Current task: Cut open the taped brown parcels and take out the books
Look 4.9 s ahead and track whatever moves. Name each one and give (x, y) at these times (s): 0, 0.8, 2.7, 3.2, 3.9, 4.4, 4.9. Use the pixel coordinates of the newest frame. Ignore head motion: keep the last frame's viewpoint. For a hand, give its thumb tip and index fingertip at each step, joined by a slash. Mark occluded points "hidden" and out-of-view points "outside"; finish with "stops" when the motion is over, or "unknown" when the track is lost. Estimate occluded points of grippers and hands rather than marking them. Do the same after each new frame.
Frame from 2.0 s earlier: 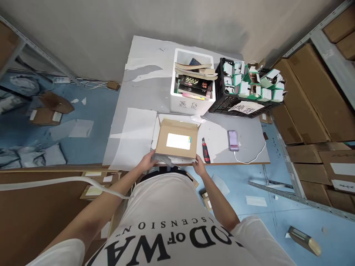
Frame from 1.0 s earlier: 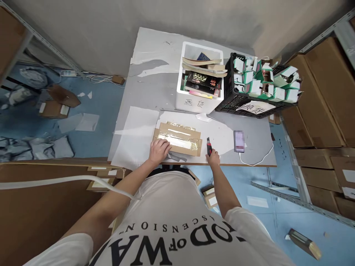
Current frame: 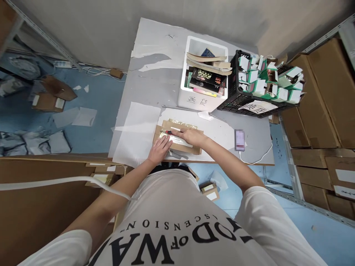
taped brown cardboard parcel: (177, 140) (180, 139) (221, 184) (212, 220) hidden hidden hidden
red and black utility knife: (174, 133) (212, 145) stops
white foam wrapping sheet: (138, 133) (138, 133) (193, 135) hidden hidden hidden hidden
left hand: (169, 149)/(173, 142) (170, 148)/(174, 144) (195, 164)/(200, 163) unknown
right hand: (183, 136)/(172, 132) (226, 152)/(213, 145) (244, 215)/(233, 200) (229, 251)/(219, 236) (230, 188)/(224, 180) (192, 139)/(190, 131) (126, 163)/(126, 152)

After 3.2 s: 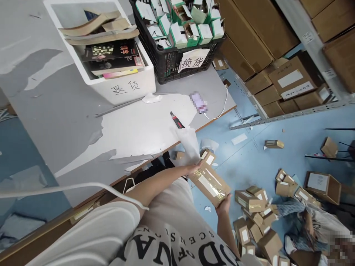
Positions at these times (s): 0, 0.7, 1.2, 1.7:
right hand: (230, 193)/(220, 188) (207, 150)/(201, 146) (139, 133)/(135, 126) (71, 213)/(70, 198)

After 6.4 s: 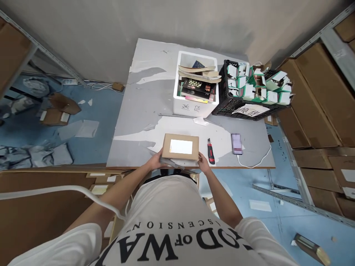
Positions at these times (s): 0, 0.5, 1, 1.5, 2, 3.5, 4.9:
red and black utility knife: (211, 151) (211, 151) (211, 151) (211, 151) (211, 151) (211, 151) (203, 137)
left hand: (168, 164)/(166, 150) (165, 150)/(165, 152) (166, 145)/(162, 152) (162, 159)/(163, 148) (164, 154)/(165, 150) (166, 155)/(165, 153) (169, 159)/(174, 152)
right hand: (195, 159)/(196, 151) (196, 154)/(194, 155) (196, 150)/(197, 157) (194, 162)/(195, 149) (194, 160)/(192, 153) (192, 158)/(194, 151) (200, 146)/(199, 134)

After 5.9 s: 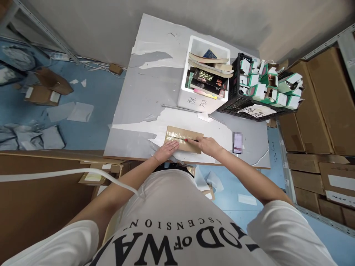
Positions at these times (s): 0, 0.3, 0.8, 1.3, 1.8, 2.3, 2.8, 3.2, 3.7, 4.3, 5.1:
red and black utility knife: (195, 141) (212, 147) (221, 146) (215, 151) (216, 157) (218, 165) (212, 155) (216, 132) (207, 125) (205, 158) (213, 128)
left hand: (173, 150)/(180, 146) (173, 151)/(180, 147) (175, 151)/(181, 147) (183, 152)/(184, 131) (183, 150)/(184, 131) (184, 152)/(184, 131) (172, 127)/(171, 125) (170, 144)/(169, 140) (173, 155)/(172, 150) (183, 120)/(182, 118) (166, 142)/(164, 139)
right hand: (201, 144)/(188, 139) (225, 153)/(207, 145) (226, 155)/(220, 144) (211, 156)/(211, 147) (212, 164)/(210, 154) (215, 170)/(214, 163) (206, 154)/(206, 153) (210, 130)/(209, 129) (203, 125)/(203, 124) (202, 159)/(198, 154) (207, 127)/(206, 126)

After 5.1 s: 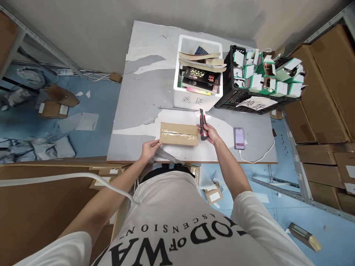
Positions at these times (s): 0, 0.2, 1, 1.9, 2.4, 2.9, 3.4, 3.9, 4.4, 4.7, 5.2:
taped brown cardboard parcel: (179, 134) (179, 133) (181, 133) (180, 134) (178, 134) (177, 135) (177, 137) (178, 136) (177, 138) (176, 136) (176, 145)
red and black utility knife: (203, 125) (207, 131) (205, 144) (208, 155) (213, 139) (203, 134) (205, 147) stops
white foam wrapping sheet: hidden hidden hidden hidden hidden (180, 135) (180, 135) (182, 132) (175, 136) (169, 134) (171, 136)
left hand: (163, 143)/(161, 140) (163, 141)/(158, 132) (177, 146)/(176, 123) (177, 144)/(175, 124) (175, 145)/(176, 133) (172, 142)/(174, 144) (172, 157)/(176, 149) (174, 145)/(173, 148) (168, 144)/(160, 127) (169, 144)/(159, 126) (168, 144)/(156, 122)
right hand: (203, 125)/(202, 124) (206, 132)/(205, 130) (205, 146)/(207, 136) (208, 156)/(205, 147) (213, 145)/(216, 136) (204, 139)/(208, 131) (191, 122)/(187, 120) (185, 140)/(184, 141) (190, 136)/(189, 131) (185, 133)/(183, 130) (187, 135)/(185, 128)

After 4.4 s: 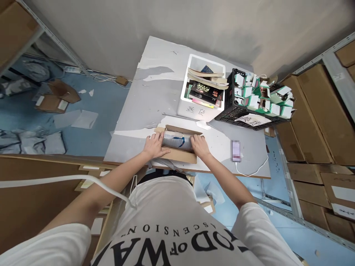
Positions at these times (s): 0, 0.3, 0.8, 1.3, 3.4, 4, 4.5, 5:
taped brown cardboard parcel: (180, 145) (179, 143) (179, 151) hidden (167, 141) stops
white foam wrapping sheet: (179, 143) (172, 140) (176, 142) (180, 134) (136, 127) stops
blue illustrated book: (180, 140) (177, 140) (181, 138) (181, 135) (195, 159) (188, 140) (190, 140) (196, 148)
left hand: (170, 150)/(164, 132) (170, 150)/(163, 132) (171, 150)/(161, 127) (162, 139)/(163, 126) (171, 162)/(176, 162) (165, 159)/(168, 152) (169, 157)/(172, 151) (172, 160)/(176, 158)
right hand: (192, 144)/(190, 139) (187, 141)/(184, 138) (190, 142)/(188, 136) (193, 105)/(188, 86) (201, 141)/(195, 123) (204, 125)/(205, 124) (215, 120)/(207, 119) (209, 125)/(206, 109)

